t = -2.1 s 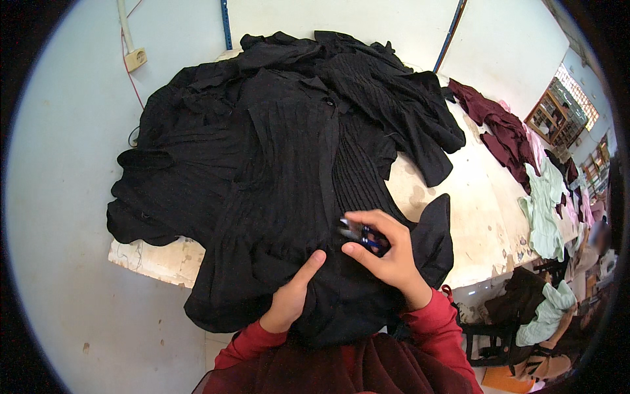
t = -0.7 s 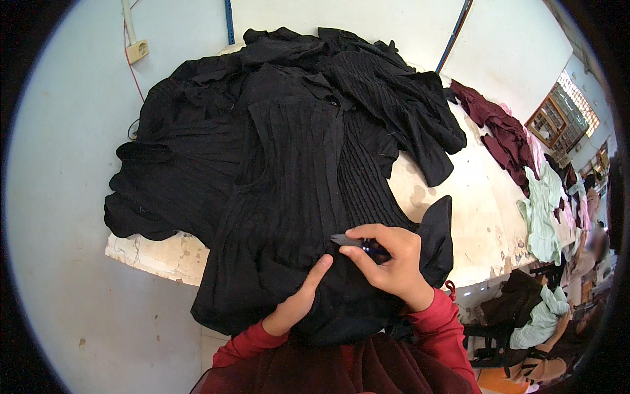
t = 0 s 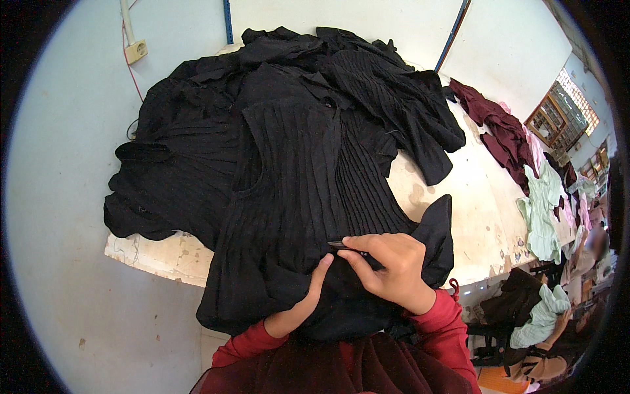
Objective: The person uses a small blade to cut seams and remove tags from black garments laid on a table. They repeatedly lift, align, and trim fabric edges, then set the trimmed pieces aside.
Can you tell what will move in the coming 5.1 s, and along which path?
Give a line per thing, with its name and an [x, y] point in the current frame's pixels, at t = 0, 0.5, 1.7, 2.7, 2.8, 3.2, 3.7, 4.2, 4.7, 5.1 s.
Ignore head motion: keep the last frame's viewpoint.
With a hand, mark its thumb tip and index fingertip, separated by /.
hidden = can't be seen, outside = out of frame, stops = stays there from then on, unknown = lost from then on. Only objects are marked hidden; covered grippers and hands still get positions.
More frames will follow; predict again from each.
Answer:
blue thread snips: [356, 251] [338, 281] [352, 257] [366, 252] [353, 253] [361, 248] [359, 247] [348, 263] [353, 253] [353, 250]
left hand: [325, 259]/[316, 240] [302, 270]/[333, 272] [319, 263]/[334, 248] [316, 266]/[322, 248] [317, 265]/[322, 245] [316, 258]/[327, 245] [317, 262]/[325, 246] [312, 265]/[328, 250] [313, 259]/[334, 250] [311, 257]/[331, 247]
right hand: [346, 253]/[351, 240] [326, 274]/[315, 261] [340, 260]/[344, 247] [335, 246]/[344, 219] [326, 257]/[337, 225] [343, 257]/[348, 232] [343, 253]/[348, 235] [329, 260]/[319, 237] [339, 260]/[343, 241] [340, 255]/[345, 241]

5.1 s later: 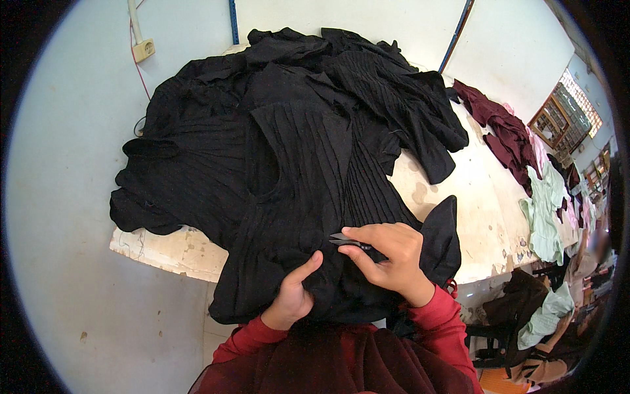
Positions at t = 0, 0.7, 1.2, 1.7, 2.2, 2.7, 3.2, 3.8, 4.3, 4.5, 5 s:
blue thread snips: [356, 243] [356, 243] [354, 246] [355, 250] [352, 250] [356, 246] [332, 284] [350, 259] [360, 255] [361, 264] [361, 240]
left hand: [315, 251]/[335, 242] [316, 252]/[334, 244] [322, 258]/[325, 237] [306, 250]/[331, 236] [315, 257]/[321, 243] [316, 261]/[317, 243] [290, 268]/[310, 256] [304, 255]/[319, 241] [306, 255]/[321, 242] [314, 265]/[325, 252] [320, 267]/[327, 254]
right hand: [344, 249]/[348, 234] [343, 248]/[348, 232] [328, 244]/[331, 245] [335, 257]/[340, 227] [335, 255]/[343, 236] [342, 252]/[348, 233] [323, 280]/[308, 266] [337, 267]/[338, 248] [341, 262]/[345, 245] [330, 266]/[337, 254] [341, 252]/[338, 238]

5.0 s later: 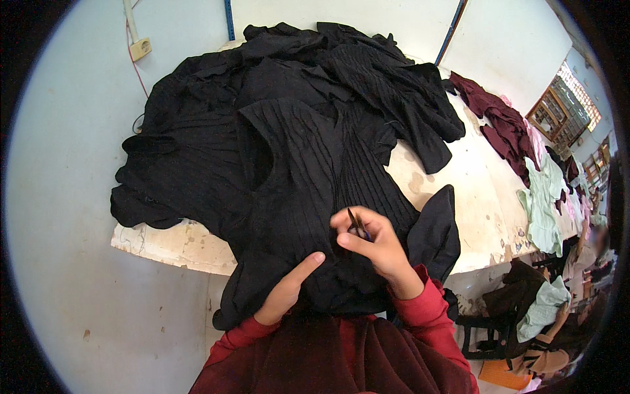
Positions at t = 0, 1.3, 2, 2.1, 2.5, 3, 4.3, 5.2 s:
blue thread snips: [357, 228] [350, 249] [348, 249] [348, 249] [344, 251] [356, 253] [359, 251] [353, 255]
right hand: [337, 239]/[335, 226] [338, 256]/[343, 240] [342, 259]/[342, 244] [341, 259]/[341, 244] [341, 259]/[342, 244] [326, 251]/[330, 242] [345, 258]/[352, 238] [345, 260]/[350, 246]

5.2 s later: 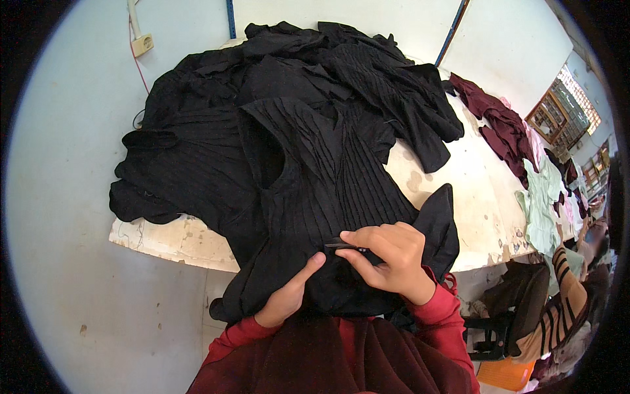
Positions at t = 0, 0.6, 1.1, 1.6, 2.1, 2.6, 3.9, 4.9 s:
blue thread snips: [351, 247] [353, 244] [349, 243] [408, 216] [344, 257] [360, 249] [354, 245] [361, 237]
right hand: [343, 253]/[348, 238] [347, 248]/[350, 234] [346, 248]/[348, 232] [374, 216]/[371, 217] [339, 243]/[331, 231] [335, 240]/[338, 230] [330, 239]/[334, 225] [345, 243]/[349, 224]

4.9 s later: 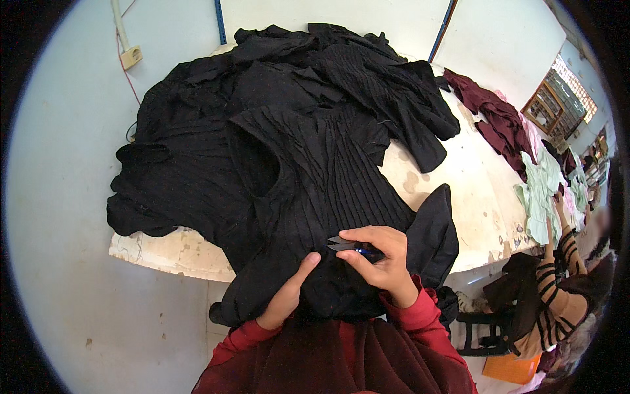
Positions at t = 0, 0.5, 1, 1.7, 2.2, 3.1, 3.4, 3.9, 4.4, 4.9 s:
blue thread snips: [355, 247] [354, 247] [353, 248] [354, 240] [359, 250] [355, 227] [356, 236] [342, 244] [368, 246] [345, 222]
right hand: [340, 254]/[343, 235] [338, 253]/[342, 236] [337, 255]/[341, 236] [329, 242]/[326, 240] [342, 256]/[347, 231] [324, 241]/[331, 208] [337, 246]/[340, 218] [334, 251]/[335, 234] [334, 257]/[340, 235] [329, 239]/[325, 240]

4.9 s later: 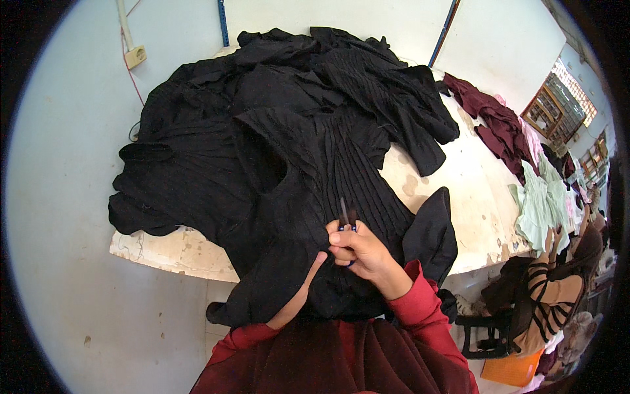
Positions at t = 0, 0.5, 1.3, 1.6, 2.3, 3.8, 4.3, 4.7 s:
blue thread snips: [346, 223] [349, 248] [354, 229] [348, 229] [342, 247] [342, 246] [342, 249] [338, 226]
left hand: [319, 253]/[310, 246] [315, 255]/[306, 244] [315, 260]/[313, 240] [302, 254]/[306, 238] [301, 251]/[317, 237] [312, 255]/[300, 245] [317, 257]/[304, 241] [309, 258]/[305, 240]
right hand: [331, 239]/[327, 240] [335, 254]/[341, 234] [324, 245]/[329, 218] [330, 244]/[335, 213] [332, 254]/[334, 237] [332, 257]/[332, 240] [316, 247]/[318, 241] [322, 240]/[319, 238]

